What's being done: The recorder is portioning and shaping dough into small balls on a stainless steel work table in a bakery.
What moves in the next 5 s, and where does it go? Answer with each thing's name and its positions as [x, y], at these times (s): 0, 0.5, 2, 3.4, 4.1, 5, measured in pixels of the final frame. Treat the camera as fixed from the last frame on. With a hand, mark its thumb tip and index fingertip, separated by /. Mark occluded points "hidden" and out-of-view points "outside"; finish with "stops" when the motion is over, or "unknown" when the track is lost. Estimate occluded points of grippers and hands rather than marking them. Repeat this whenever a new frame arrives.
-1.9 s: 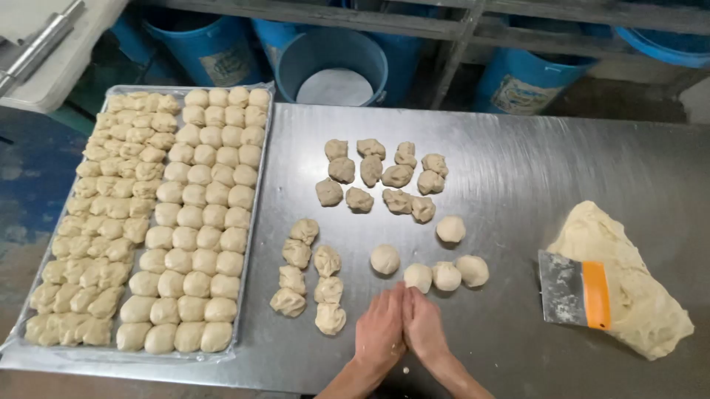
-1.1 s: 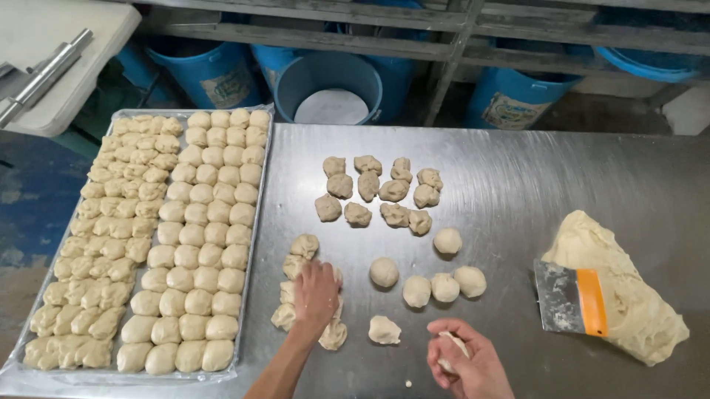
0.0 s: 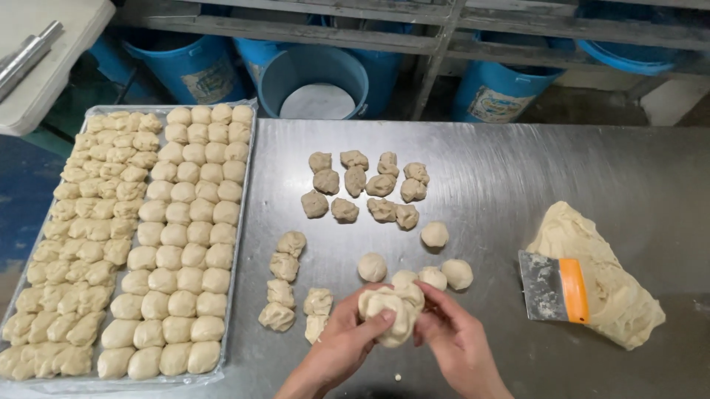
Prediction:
small dough portion: [388, 314] [350, 295] [396, 304] [402, 294] [403, 323] [391, 324]
left hand: [385, 312]/[394, 290] [352, 291]/[354, 276] [392, 314]/[391, 285] [389, 314]/[399, 266] [376, 325]/[390, 279] [396, 324]/[413, 282]
right hand: [423, 321]/[417, 290] [383, 317]/[381, 304] [421, 315]/[435, 282] [410, 325]/[420, 296] [416, 325]/[420, 309] [405, 321]/[402, 312]

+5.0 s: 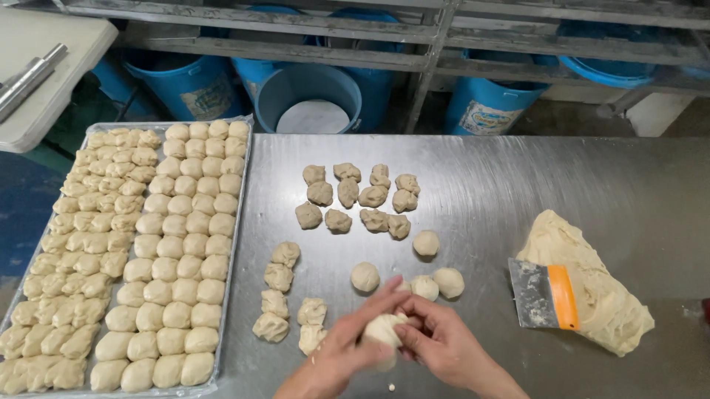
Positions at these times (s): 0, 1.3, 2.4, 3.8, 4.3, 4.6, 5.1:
small dough portion: [384, 335] [342, 258] stops
small dough portion: [313, 311] [313, 311] [309, 290] [388, 328] [385, 313] [385, 319] [383, 323]
left hand: [386, 333]/[404, 292] [388, 350]/[383, 294] [319, 284]/[308, 275] [376, 333]/[393, 313] [369, 332]/[381, 289] [377, 324]/[384, 294] [373, 337]/[377, 301]
right hand: [397, 332]/[395, 322] [387, 306]/[386, 309] [421, 320]/[407, 328] [408, 346]/[406, 330] [404, 330]/[409, 316] [397, 338]/[402, 311] [394, 344]/[398, 328]

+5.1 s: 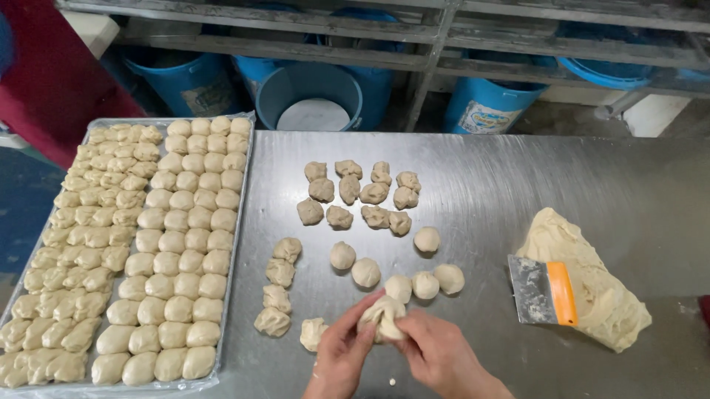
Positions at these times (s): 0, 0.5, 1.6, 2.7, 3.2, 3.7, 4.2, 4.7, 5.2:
large slab of dough: [584, 279] [584, 279] [584, 279] [584, 279] [584, 279] [615, 275] [578, 282] stops
small dough portion: [384, 319] [385, 320] [381, 322] [401, 253] stops
small dough portion: [314, 334] [314, 334] [314, 334] [314, 334] [317, 334] [346, 334] [330, 340] stops
small pale dough scrap: hidden hidden hidden [354, 347] [370, 340] hidden hidden hidden hidden
pale dough lump: hidden hidden hidden hidden hidden hidden [471, 382] [408, 353] [448, 383]
left hand: [375, 331]/[379, 296] [367, 335]/[377, 290] [363, 303]/[389, 300] [350, 346]/[346, 333] [321, 331]/[318, 320] [344, 330]/[342, 313] [409, 362]/[407, 349] [411, 353]/[416, 377] [392, 335]/[382, 339]
right hand: [396, 338]/[400, 322] [399, 340]/[399, 318] [396, 324]/[393, 310] [394, 297]/[396, 282] [367, 332]/[365, 341] [648, 330]/[669, 334] [482, 386]/[477, 374] [420, 350]/[414, 351] [449, 360]/[439, 364]

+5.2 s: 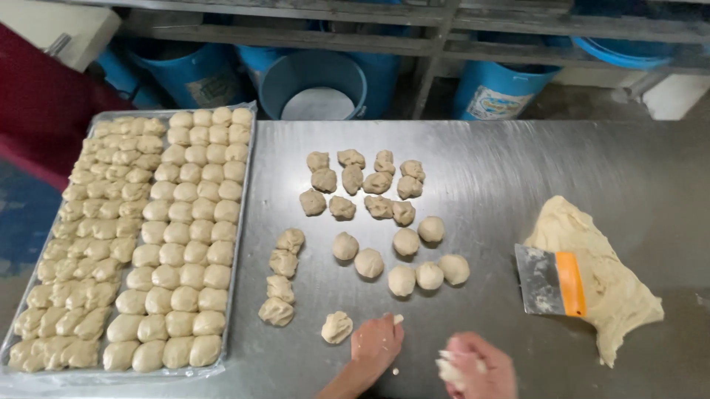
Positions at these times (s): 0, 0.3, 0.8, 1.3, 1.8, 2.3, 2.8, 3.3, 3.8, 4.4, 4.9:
small dough portion: [336, 327] [336, 327] [345, 315] [398, 307] [346, 301] [354, 303] [380, 326] [386, 334] [385, 321] [392, 318] [385, 337]
pale dough lump: [455, 369] [471, 341] [412, 308] hidden hidden hidden hidden hidden hidden hidden hidden
left hand: [399, 322]/[389, 326] [402, 331]/[381, 334] [359, 302]/[346, 308] [379, 300]/[370, 277] [339, 295]/[349, 284] [355, 304]/[360, 285] [368, 331]/[384, 302] [365, 338]/[387, 309] [360, 324]/[372, 295] [356, 319]/[366, 280] [358, 324]/[383, 293]
right hand: [455, 347]/[446, 351] [470, 320]/[460, 321] [434, 306]/[416, 287] [399, 310]/[402, 289] [388, 327]/[389, 310] [366, 314]/[368, 294] [394, 336]/[398, 310] [379, 352]/[378, 326] [382, 339]/[384, 314] [397, 332]/[398, 316] [407, 356]/[400, 332]

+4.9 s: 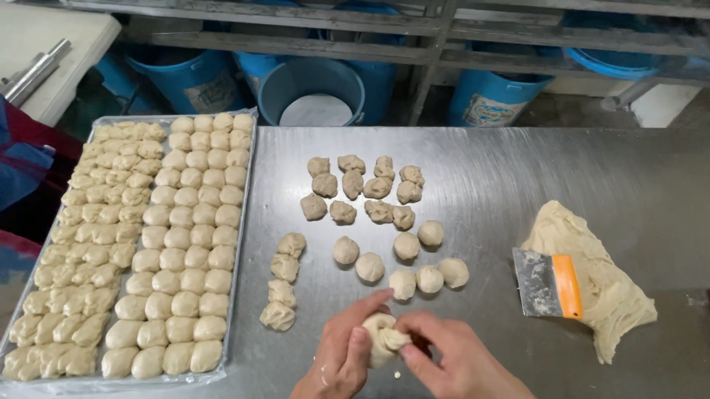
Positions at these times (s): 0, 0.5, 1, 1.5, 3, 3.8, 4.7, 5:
dough scraper with orange handle: [548, 284] [548, 284] [548, 284] [556, 271] [599, 280] [553, 273] [513, 288] [513, 288]
small dough portion: [383, 338] [364, 353] [338, 329] [320, 323] stops
long strip of dough: hidden hidden hidden hidden [640, 287] [511, 344] [387, 394] [368, 372]
left hand: [360, 324]/[383, 294] [341, 315]/[367, 330] [351, 335]/[347, 320] [418, 305]/[409, 285] [539, 321]/[527, 309] [409, 364]/[396, 353] [415, 378]/[414, 362] [400, 365]/[399, 317]
right hand: [407, 355]/[400, 332] [374, 359]/[367, 332] [418, 323]/[410, 309] [562, 277]/[579, 268] [602, 304]/[581, 279] [533, 266]/[532, 248] [421, 354]/[423, 333] [398, 325]/[397, 333]

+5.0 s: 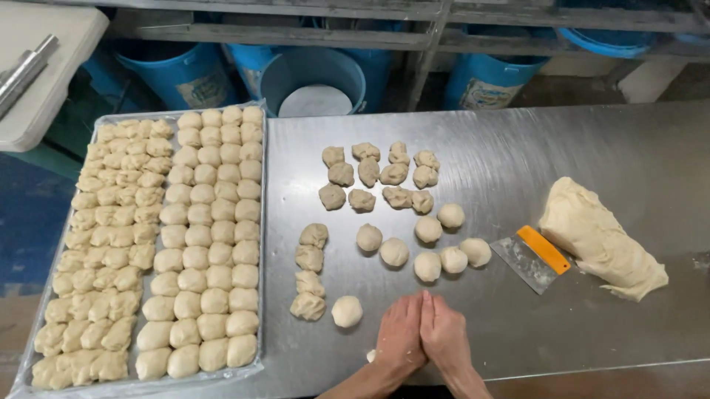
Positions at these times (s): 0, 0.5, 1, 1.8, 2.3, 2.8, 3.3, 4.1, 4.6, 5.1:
small dough portion: [314, 235] [314, 235] [309, 226] [373, 278] [368, 286] [368, 286] [378, 290] [357, 273] [341, 290] [355, 290]
long strip of dough: [431, 332] [390, 316] [386, 301] stops
pale dough lump: hidden hidden [447, 305] [408, 282] [404, 303] [512, 355] [448, 305] hidden hidden hidden
left hand: [431, 335]/[425, 290] [442, 320]/[431, 307] [313, 231]/[305, 225] [376, 281]/[370, 272] [397, 291]/[413, 321] [409, 337]/[398, 328] [380, 293]/[372, 281] [366, 280]/[370, 276] [341, 286]/[352, 285] [370, 299]/[368, 289]
right hand: [426, 298]/[424, 306] [467, 329]/[462, 342] [449, 277]/[432, 282] [418, 284]/[409, 266] [407, 292]/[406, 294] [517, 311]/[501, 325] [474, 289]/[447, 287] [397, 294]/[397, 255] [391, 310]/[396, 302] [376, 308]/[371, 288]

